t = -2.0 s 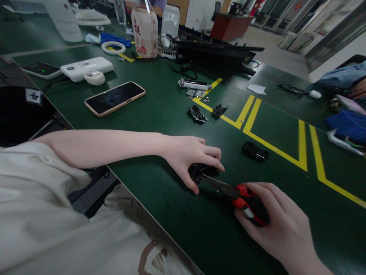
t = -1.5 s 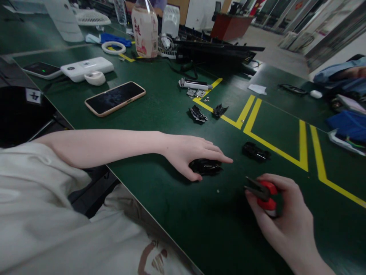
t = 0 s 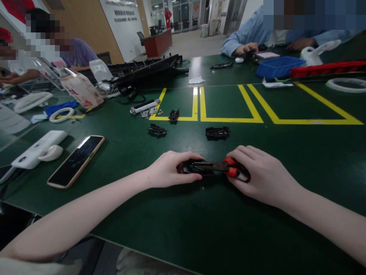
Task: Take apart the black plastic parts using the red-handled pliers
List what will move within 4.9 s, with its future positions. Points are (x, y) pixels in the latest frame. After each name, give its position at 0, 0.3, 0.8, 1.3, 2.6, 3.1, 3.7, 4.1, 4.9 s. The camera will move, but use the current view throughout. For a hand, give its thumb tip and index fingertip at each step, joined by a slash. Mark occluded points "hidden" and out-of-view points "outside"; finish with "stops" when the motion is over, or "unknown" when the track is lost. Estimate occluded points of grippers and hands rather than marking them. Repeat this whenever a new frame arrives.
black plastic part: (194, 167) (201, 170) (200, 169) (206, 168) (204, 166) stops
left hand: (202, 180)/(206, 162) (208, 181)/(210, 164) (207, 179)/(209, 162) (219, 190)/(216, 166) (216, 186)/(216, 161) (216, 185)/(217, 166) (218, 182)/(217, 165) (219, 181)/(214, 165) (217, 178)/(213, 160)

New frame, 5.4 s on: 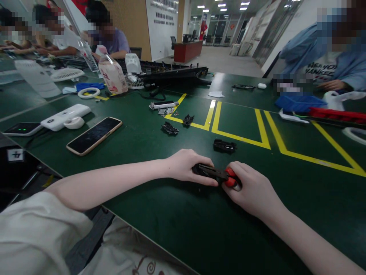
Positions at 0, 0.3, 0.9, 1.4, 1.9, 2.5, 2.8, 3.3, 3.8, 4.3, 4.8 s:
red-handled pliers: (228, 177) (227, 177) (228, 178) (228, 176) (227, 177) (227, 176) (228, 179) (229, 180) (233, 175) (232, 178) (263, 161)
black plastic part: (205, 171) (205, 170) (204, 172) (205, 169) (204, 171) (204, 170) (204, 173) (205, 177) (201, 179) (201, 178) (204, 177)
left hand: (216, 186)/(212, 173) (215, 185)/(215, 169) (216, 186)/(211, 174) (215, 185)/(213, 165) (216, 186)/(212, 172) (214, 185)/(215, 167) (215, 188)/(212, 174) (213, 196)/(219, 186) (204, 199)/(213, 185) (205, 196)/(213, 173) (217, 186)/(220, 168)
right hand: (225, 179)/(228, 178) (224, 178)/(227, 178) (225, 179)/(227, 179) (223, 180)/(227, 179) (225, 179)/(227, 178) (224, 179)/(228, 178) (225, 180)/(228, 179) (225, 183)/(228, 182) (228, 179)/(230, 177) (227, 181)/(228, 176) (245, 164)/(248, 161)

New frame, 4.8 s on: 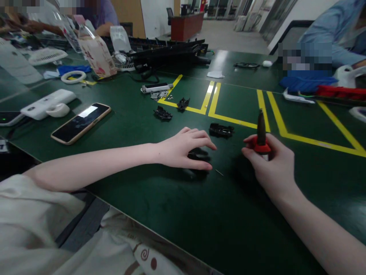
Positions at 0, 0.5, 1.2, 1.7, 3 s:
red-handled pliers: (261, 143) (268, 140) (272, 137) stops
black plastic part: (197, 160) (197, 160) (197, 160) (197, 160) (215, 136)
left hand: (210, 170)/(215, 152) (227, 177)/(225, 176) (223, 170)/(223, 168) (226, 163)/(221, 159) (214, 141)/(217, 133)
right hand: (241, 146)/(245, 143) (246, 144)/(251, 142) (251, 140)/(255, 135) stops

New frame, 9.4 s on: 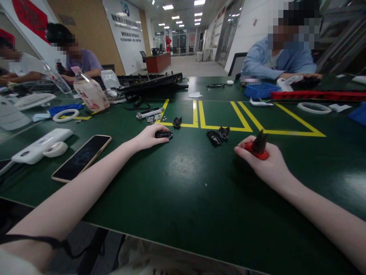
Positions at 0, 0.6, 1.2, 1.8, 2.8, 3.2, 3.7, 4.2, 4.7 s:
red-handled pliers: (259, 148) (228, 174) (229, 176) (227, 177) (228, 174) (230, 167) (231, 163) (235, 162) (237, 163)
black plastic part: (164, 135) (186, 175) (191, 186) (192, 192) (197, 186) (201, 176) (198, 176) (196, 171) (192, 170)
left hand: (169, 139)/(169, 132) (190, 186)/(199, 162) (195, 200)/(203, 177) (198, 206)/(199, 188) (208, 205)/(206, 187) (213, 195)/(212, 177) (206, 195)/(208, 174) (192, 188)/(211, 154) (195, 183)/(198, 143)
right hand: (233, 147)/(240, 152) (220, 170)/(225, 169) (221, 169)/(226, 169) (220, 171)/(226, 171) (220, 168)/(227, 169) (222, 166)/(224, 162) (233, 163)/(228, 160) (237, 163)/(230, 161) (239, 164)/(232, 161)

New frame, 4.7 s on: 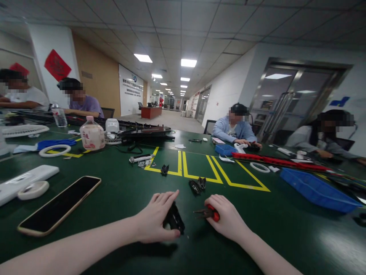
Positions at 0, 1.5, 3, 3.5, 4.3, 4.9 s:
red-handled pliers: (210, 212) (197, 222) (198, 222) (197, 223) (197, 223) (197, 215)
left hand: (176, 233)/(180, 191) (186, 243)/(179, 215) (185, 245)/(178, 216) (185, 244)/(178, 216) (187, 242)/(178, 216) (187, 233)/(176, 215)
right hand: (212, 213)/(206, 210) (196, 222)/(198, 221) (196, 222)/(197, 218) (196, 223)/(197, 221) (197, 223)/(198, 221) (200, 209)/(199, 211)

